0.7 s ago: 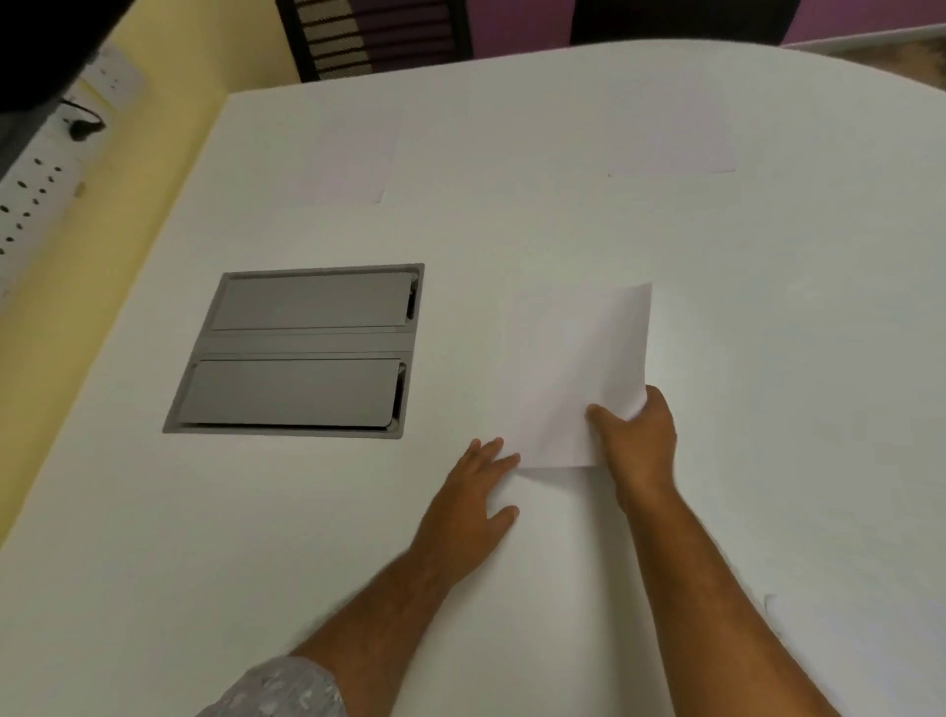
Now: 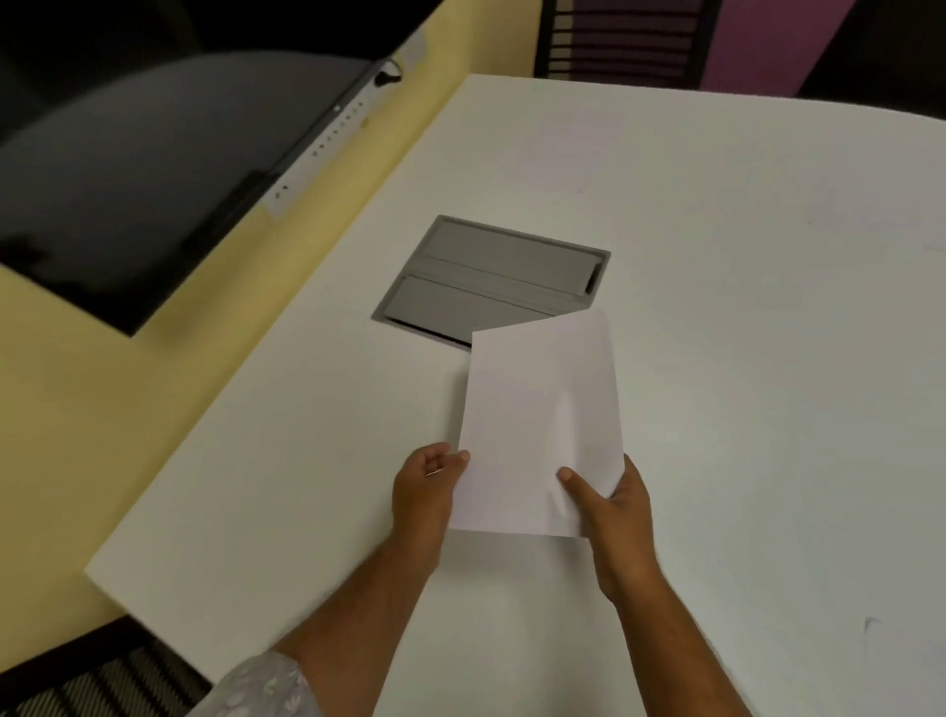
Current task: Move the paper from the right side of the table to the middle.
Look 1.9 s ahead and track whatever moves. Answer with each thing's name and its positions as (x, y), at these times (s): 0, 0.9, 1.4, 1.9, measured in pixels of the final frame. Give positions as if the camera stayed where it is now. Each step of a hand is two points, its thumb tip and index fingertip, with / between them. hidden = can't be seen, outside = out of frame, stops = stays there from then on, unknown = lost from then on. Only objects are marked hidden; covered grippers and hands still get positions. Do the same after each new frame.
white sheet of paper: (538, 426) (370, 506) (357, 493) (360, 500)
left hand: (461, 459)/(449, 453) (307, 535)/(303, 491) (305, 573)/(309, 523) (292, 569)/(302, 518)
right hand: (555, 473)/(578, 446) (378, 602)/(397, 565) (368, 595)/(390, 555) (363, 615)/(392, 556)

